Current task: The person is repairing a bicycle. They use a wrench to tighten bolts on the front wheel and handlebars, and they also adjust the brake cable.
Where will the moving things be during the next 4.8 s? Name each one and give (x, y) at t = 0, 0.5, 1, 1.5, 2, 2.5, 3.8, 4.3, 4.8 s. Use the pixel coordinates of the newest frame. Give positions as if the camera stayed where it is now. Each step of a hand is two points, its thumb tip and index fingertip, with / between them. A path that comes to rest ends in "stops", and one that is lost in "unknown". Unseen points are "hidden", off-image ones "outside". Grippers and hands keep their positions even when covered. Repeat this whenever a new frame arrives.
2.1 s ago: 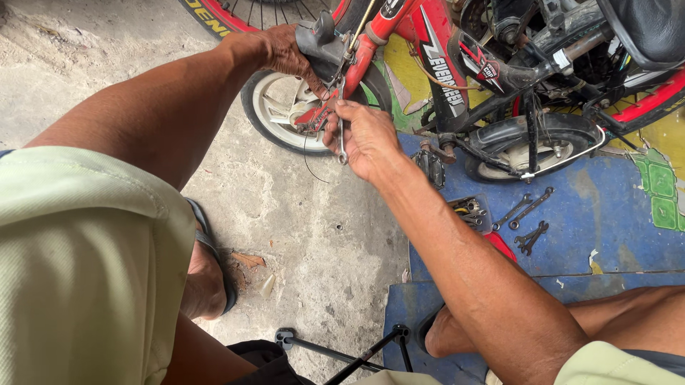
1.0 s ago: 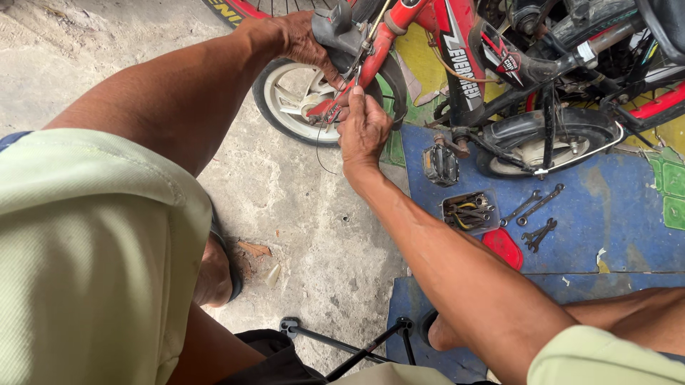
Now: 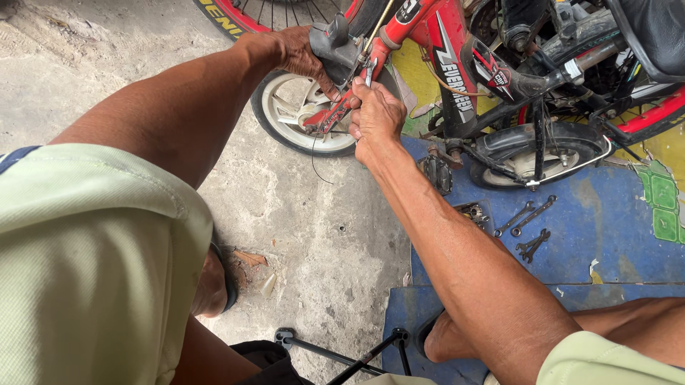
silver combination wrench: (366, 88) (351, 130) (350, 94) (339, 132) (345, 126) (332, 136) (365, 96) (363, 92) (366, 90)
thin brake cable: (314, 145) (309, 144) (304, 143) (311, 148) (308, 160) (311, 170) (312, 154) (327, 164) (319, 160)
left hand: (335, 110)/(344, 78) (288, 90)/(282, 45) (326, 74)/(325, 75) (325, 83)/(333, 88) (326, 77)/(329, 81) (328, 80)/(331, 86) (327, 81)/(329, 86) (330, 77)/(335, 87) (337, 70)/(335, 80)
right hand: (356, 79)/(356, 87) (345, 101)/(344, 103) (340, 76)/(339, 75) (334, 107)/(325, 103) (339, 89)/(338, 95) (329, 108)/(322, 110) (346, 93)/(343, 92) (348, 83)/(341, 92) (346, 84)/(343, 88)

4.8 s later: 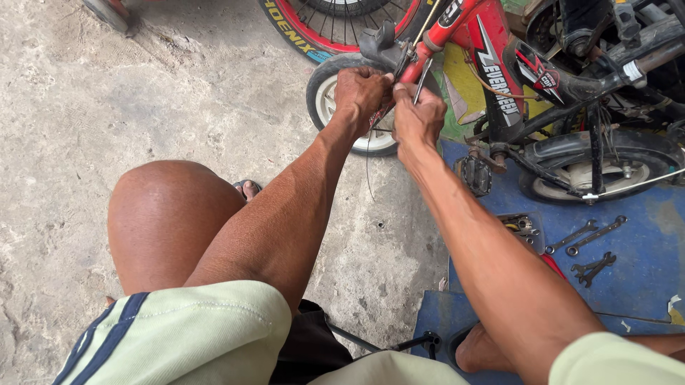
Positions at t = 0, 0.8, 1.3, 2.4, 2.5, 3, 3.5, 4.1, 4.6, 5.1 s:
silver combination wrench: (417, 93) (407, 108) (399, 125) (386, 134) (389, 137) (405, 122) (432, 84) (421, 100) (430, 114) (433, 94)
thin brake cable: (367, 155) (369, 150) (364, 151) (361, 153) (356, 160) (364, 149) (365, 149) (364, 155) (357, 142) (357, 142)
left hand: (391, 74)/(389, 83) (390, 72)/(391, 80) (387, 74)/(387, 83) (393, 74)/(389, 90) (391, 73)/(387, 84) (390, 73)/(388, 84) (396, 72)/(394, 85) (394, 74)/(389, 87) (381, 65)/(378, 79) (369, 89)/(389, 25)
right hand: (399, 87)/(396, 90) (400, 82)/(399, 85) (397, 108)/(390, 114) (380, 109)/(378, 109) (386, 109)/(383, 112) (399, 90)/(393, 97) (421, 71)/(410, 68) (403, 77)/(399, 81) (418, 100)/(417, 115) (430, 68)/(433, 69)

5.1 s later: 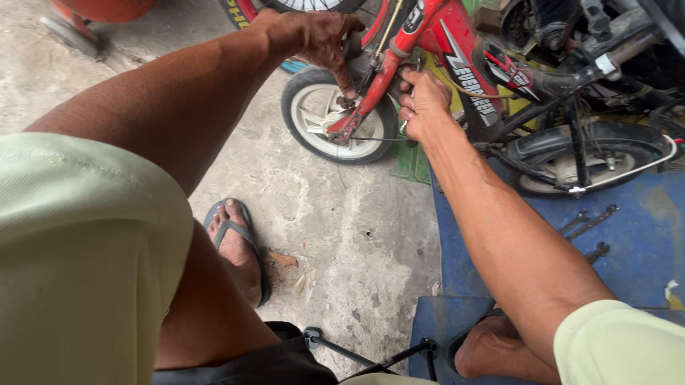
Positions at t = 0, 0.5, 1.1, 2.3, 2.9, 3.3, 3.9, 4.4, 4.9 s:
silver combination wrench: (411, 98) (411, 98) (412, 110) (452, 85) (416, 95) (409, 97) (452, 51) (413, 94) (415, 88)
left hand: (344, 99)/(360, 32) (360, 95)/(374, 44) (355, 76)/(373, 52) (374, 49)/(369, 50) (375, 50)/(369, 52) (375, 49)/(368, 49) (376, 53)/(371, 48) (346, 99)/(369, 42) (353, 102)/(374, 56)
right hand: (406, 73)/(409, 74) (405, 67)/(408, 78) (407, 99)/(401, 94) (451, 73)/(445, 89) (414, 94)/(416, 86) (405, 96)/(407, 92) (446, 59)/(442, 62) (413, 96)/(412, 87) (414, 86)/(412, 83)

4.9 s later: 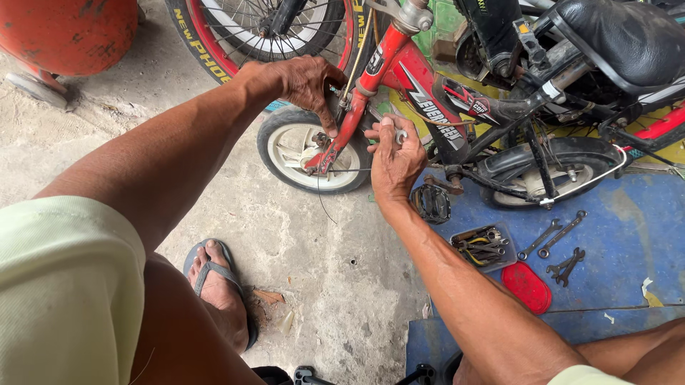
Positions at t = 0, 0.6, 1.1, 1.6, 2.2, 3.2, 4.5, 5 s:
silver combination wrench: (385, 122) (396, 97) (385, 133) (375, 126) (393, 107) (372, 128) (375, 89) (369, 64)
left hand: (327, 139)/(343, 93) (328, 139)/(343, 92) (329, 138)/(343, 89) (329, 137)/(344, 96) (335, 139)/(346, 101) (335, 139)/(347, 104) (339, 134)/(350, 98) (348, 140)/(358, 78)
right hand: (384, 121)/(382, 118) (395, 86)/(390, 95) (386, 132)/(385, 121) (380, 142)/(378, 132) (399, 101)/(395, 103) (374, 144)/(374, 131) (383, 106)/(387, 104) outside

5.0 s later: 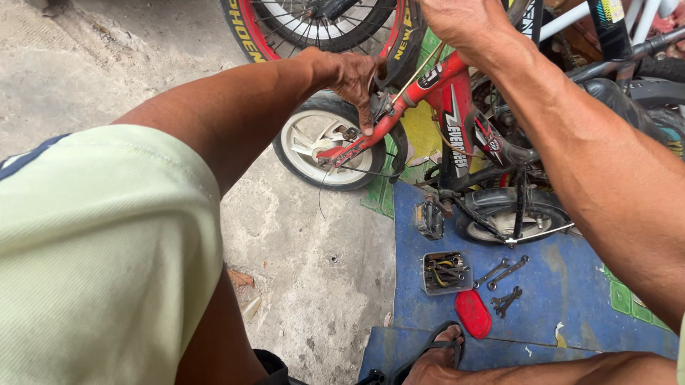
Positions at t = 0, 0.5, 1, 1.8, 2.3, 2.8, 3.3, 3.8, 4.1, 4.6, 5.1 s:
silver combination wrench: (404, 74) (398, 56) (388, 66) (389, 76) (392, 68) (399, 73) (393, 81) (398, 75) (389, 78) (393, 77) (393, 87)
left hand: (363, 138)/(382, 83) (367, 142)/(378, 98) (368, 143)/(378, 95) (367, 146)/(376, 96) (365, 140)/(368, 105) (365, 137)/(369, 100) (367, 142)/(376, 111) (366, 141)/(373, 98) (366, 140)/(372, 95) (365, 140)/(371, 103) (368, 142)/(373, 106)
right hand: outside/(419, 11) (384, 21)/(384, 38) (385, 27)/(380, 49) (382, 48)/(377, 62) (388, 49)/(394, 54) (404, 69)/(417, 57) (408, 82)/(418, 78) (394, 67)/(400, 65) (385, 75)/(381, 71) (391, 78)/(384, 80) (408, 77)/(403, 74)

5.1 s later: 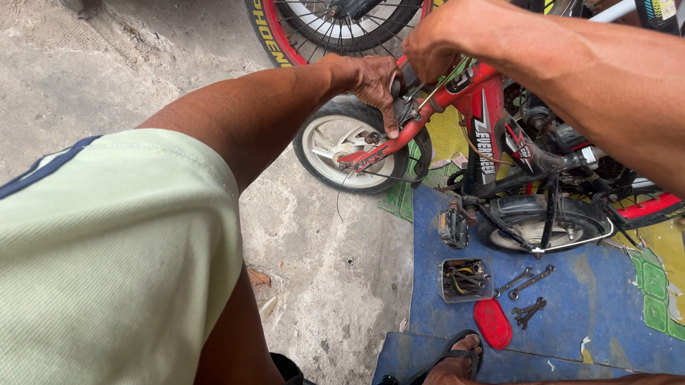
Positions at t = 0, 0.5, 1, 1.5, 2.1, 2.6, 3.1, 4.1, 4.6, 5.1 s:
silver combination wrench: (418, 87) (422, 79) (421, 80) (422, 84) (417, 83) (409, 93) (435, 117) (500, 175) (435, 211) (448, 203)
left hand: (392, 142)/(397, 106) (392, 143)/(401, 104) (392, 144)/(399, 104) (393, 144)/(402, 105) (390, 140)/(388, 107) (388, 143)/(404, 114) (388, 144)/(417, 113) (387, 129)/(366, 103) (381, 166)/(368, 144) (369, 167)/(363, 152)
right hand: (435, 76)/(430, 73) (429, 73)/(421, 68) (426, 69)/(417, 76) (437, 75)/(435, 71) (429, 80)/(435, 72) (433, 96)/(421, 66) (427, 110)/(421, 80) (491, 190)/(480, 190) (429, 209)/(420, 211) (441, 191)/(434, 191)

